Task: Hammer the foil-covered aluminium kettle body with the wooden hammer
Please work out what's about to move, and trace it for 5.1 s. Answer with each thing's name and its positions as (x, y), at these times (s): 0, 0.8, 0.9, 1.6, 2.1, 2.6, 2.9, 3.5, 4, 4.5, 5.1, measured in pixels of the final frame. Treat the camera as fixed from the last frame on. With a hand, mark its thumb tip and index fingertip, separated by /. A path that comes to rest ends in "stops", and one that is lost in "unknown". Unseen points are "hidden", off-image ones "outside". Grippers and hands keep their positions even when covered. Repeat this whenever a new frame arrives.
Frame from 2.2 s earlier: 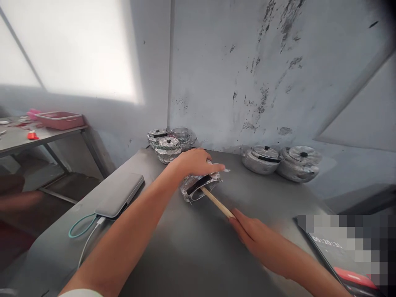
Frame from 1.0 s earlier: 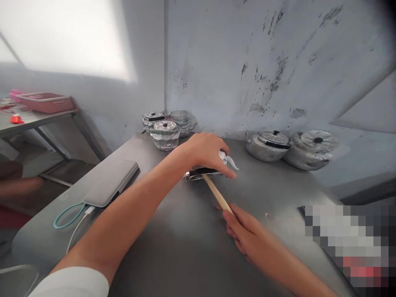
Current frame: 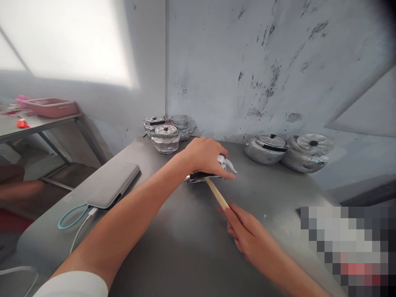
left hand: (235, 178)/(227, 158) (234, 176)/(226, 158) (234, 176)/(226, 158) (234, 176)/(226, 158) (234, 175)/(226, 158) (234, 177)/(226, 158) (234, 177)/(226, 158) (230, 161)/(225, 158) (235, 176)/(225, 159) stops
right hand: (225, 207)/(223, 223) (226, 207)/(223, 221) (226, 208)/(224, 225) (224, 207)/(226, 224) (226, 210)/(230, 229) (227, 208)/(218, 193) (228, 208)/(220, 189) (224, 205)/(217, 197) (226, 202)/(221, 193) (225, 203)/(220, 196) (223, 202)/(218, 196)

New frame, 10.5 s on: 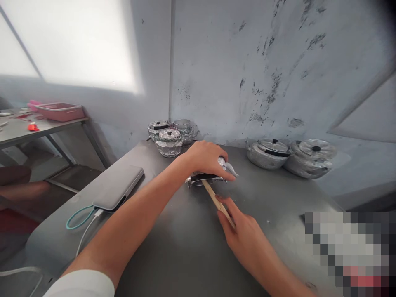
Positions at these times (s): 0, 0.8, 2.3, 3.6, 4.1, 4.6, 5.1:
right hand: (222, 211)/(215, 202) (221, 211)/(215, 203) (220, 212)/(213, 202) (221, 200)/(218, 219) stops

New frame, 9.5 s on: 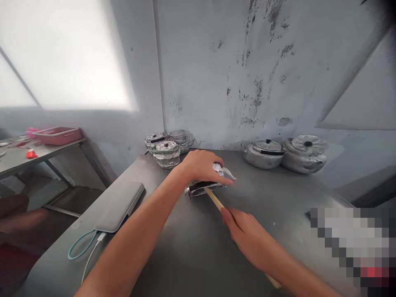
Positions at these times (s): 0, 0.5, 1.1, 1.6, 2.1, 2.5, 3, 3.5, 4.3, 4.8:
left hand: (234, 184)/(224, 168) (233, 183)/(223, 168) (233, 183)/(223, 167) (233, 184)/(223, 168) (233, 182)/(223, 167) (232, 178)/(222, 166) (232, 178)/(222, 165) (235, 181)/(225, 167) (239, 189)/(227, 171) (241, 179)/(226, 172)
right hand: (223, 207)/(230, 229) (221, 210)/(227, 232) (221, 209)/(226, 231) (221, 205)/(226, 228) (220, 211)/(224, 234) (222, 212)/(228, 236) (223, 212)/(227, 234) (225, 210)/(227, 231) (223, 214)/(233, 233) (228, 213)/(216, 202)

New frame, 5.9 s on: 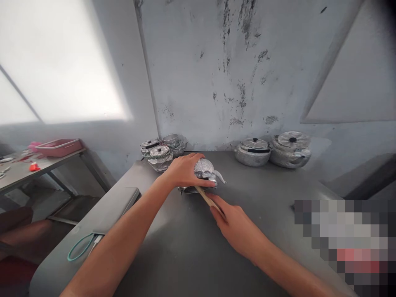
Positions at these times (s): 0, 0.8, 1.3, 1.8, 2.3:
right hand: (214, 207)/(204, 201) (210, 204)/(207, 195) (211, 204)/(207, 194) (211, 205)/(206, 196) (212, 202)/(207, 192)

